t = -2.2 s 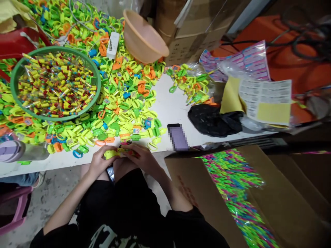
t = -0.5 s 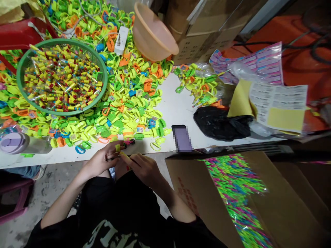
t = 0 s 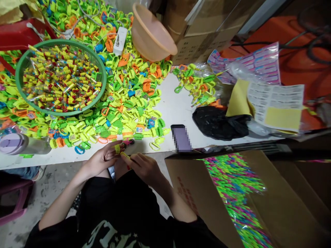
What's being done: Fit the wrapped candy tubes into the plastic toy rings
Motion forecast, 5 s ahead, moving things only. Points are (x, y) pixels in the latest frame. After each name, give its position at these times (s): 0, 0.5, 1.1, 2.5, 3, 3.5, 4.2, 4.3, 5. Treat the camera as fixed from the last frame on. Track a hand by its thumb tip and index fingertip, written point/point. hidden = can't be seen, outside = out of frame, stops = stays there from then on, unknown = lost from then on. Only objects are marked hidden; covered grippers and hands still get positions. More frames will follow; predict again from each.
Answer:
yellow plastic toy ring: (117, 149) (119, 151) (121, 147) (123, 157) (120, 164) (123, 166) (122, 168) (124, 168) hidden
small bunch of wrapped candy tubes: (127, 161) (128, 160) (133, 154) (142, 158) (141, 173) (143, 171) (138, 167) (138, 163) (196, 144)
left hand: (119, 159)/(123, 141) (121, 155)/(126, 145) (124, 156)/(126, 141) (125, 158)/(123, 151) (124, 172)/(125, 158) (125, 172)/(127, 161) (126, 168)/(125, 167) (127, 167)/(126, 167) (128, 147)/(129, 140)
right hand: (130, 162)/(120, 156) (130, 164)/(121, 159) (133, 157)/(126, 152) (134, 157)/(131, 155) (131, 171)/(129, 166) (131, 169)/(129, 166) (128, 166)/(127, 165) (128, 165)/(128, 164) (196, 145)/(198, 137)

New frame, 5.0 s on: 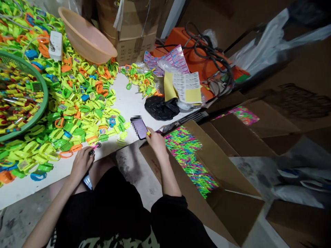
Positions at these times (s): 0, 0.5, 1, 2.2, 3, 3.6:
small pink toy bicycle: (95, 148) (97, 146) (94, 147) (66, 164) (66, 158) (65, 158)
small bunch of wrapped candy tubes: (149, 134) (140, 138) (146, 136) (142, 136) (142, 134) (144, 131)
left hand: (94, 156)/(94, 149) (96, 152)/(95, 145) (94, 150)/(93, 145) (61, 163)/(66, 160) (71, 162)/(68, 154) (69, 163)/(66, 156)
right hand: (149, 134)/(149, 127) (140, 139)/(142, 132) (146, 136)/(147, 126) (140, 136)/(141, 131) (141, 134)/(140, 128) (139, 131)/(145, 124)

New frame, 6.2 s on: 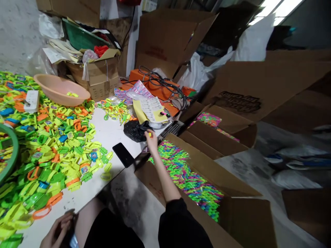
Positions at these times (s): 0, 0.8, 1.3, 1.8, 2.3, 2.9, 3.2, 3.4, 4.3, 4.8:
small bunch of wrapped candy tubes: (150, 134) (92, 194) (92, 194) (82, 197) (73, 208) (76, 211) hidden hidden hidden (106, 144)
yellow plastic toy ring: hidden hidden (75, 192) (68, 204) (64, 212) (65, 212) (69, 218) (70, 218) (74, 205) (99, 139)
orange plastic toy ring: hidden (72, 189) (73, 197) hidden hidden hidden (73, 231) (73, 234) (77, 212) (63, 208)
yellow plastic toy ring: hidden hidden hidden (73, 212) (70, 224) (73, 225) (72, 238) (72, 242) (76, 222) (64, 215)
left hand: (68, 224)/(70, 215) (75, 187)/(72, 180) (80, 197)/(76, 192) (70, 204)/(71, 204) (65, 212)/(70, 208) (70, 215)/(71, 211) (72, 218)/(73, 213) (73, 219)/(74, 212) (69, 222)/(78, 202) (58, 215)/(65, 200)
right hand: (146, 130)/(146, 129) (86, 198)/(84, 194) (86, 196)/(84, 193) (74, 201)/(73, 195) (68, 211)/(66, 204) (71, 215)/(76, 209) (76, 210)/(77, 207) (76, 214)/(79, 210) (78, 206)/(84, 199) (103, 151)/(109, 151)

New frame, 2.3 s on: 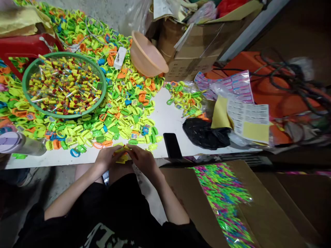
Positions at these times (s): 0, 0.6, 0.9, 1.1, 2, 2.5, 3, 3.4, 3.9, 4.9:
small bunch of wrapped candy tubes: (129, 152) (127, 154) hidden hidden hidden (172, 119) (141, 149) (137, 154) (132, 157) (130, 161)
yellow plastic toy ring: (122, 149) (118, 150) (119, 155) (120, 155) (122, 150) (168, 111) hidden hidden hidden hidden
orange plastic toy ring: hidden hidden (119, 165) (120, 166) (123, 155) (115, 147) (123, 151) (121, 149) (120, 149) (123, 156)
yellow plastic toy ring: (123, 159) (119, 161) (118, 168) (118, 170) (120, 161) (114, 151) (123, 155) (120, 156) (119, 155) hidden
left hand: (124, 150)/(123, 150) (120, 154)/(120, 152) (122, 157)/(121, 154) (124, 158)/(123, 154) (116, 158)/(125, 150) (112, 148)/(117, 143) (116, 153)/(125, 144) (116, 153)/(122, 145) (119, 150)/(124, 147) (125, 152)/(125, 153)
right hand: (126, 151)/(124, 146) (125, 154)/(126, 154) (126, 154)/(125, 152) (126, 156)/(126, 155) (127, 152)/(130, 151) (166, 125)/(168, 128) (137, 151)/(132, 140) (132, 151)/(126, 145) (125, 156)/(124, 152) (123, 161)/(121, 157)

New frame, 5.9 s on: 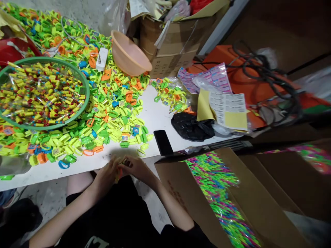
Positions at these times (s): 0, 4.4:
yellow plastic toy ring: (118, 174) (85, 186)
left hand: (114, 170)/(123, 162) (86, 183)/(87, 178)
right hand: (118, 166)/(121, 165) (94, 159)/(85, 145)

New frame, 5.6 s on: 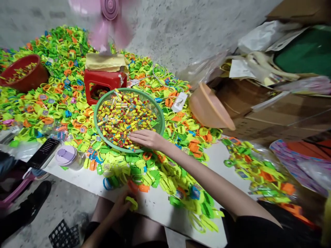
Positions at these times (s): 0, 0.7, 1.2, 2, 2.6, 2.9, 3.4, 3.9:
yellow plastic toy ring: hidden (132, 204) (132, 204) (133, 203) (129, 194) (130, 201) hidden hidden
handful of wrapped candy tubes: (136, 138) (131, 138) (135, 133) (144, 139) (143, 140) (141, 159) (138, 189) (136, 199)
right hand: (138, 140)/(128, 140) (129, 144)/(128, 139) (134, 134)/(131, 134) (143, 145)/(140, 137) (142, 145)/(141, 137) (140, 166)/(140, 159) (135, 194)/(131, 190) (128, 191)/(129, 199)

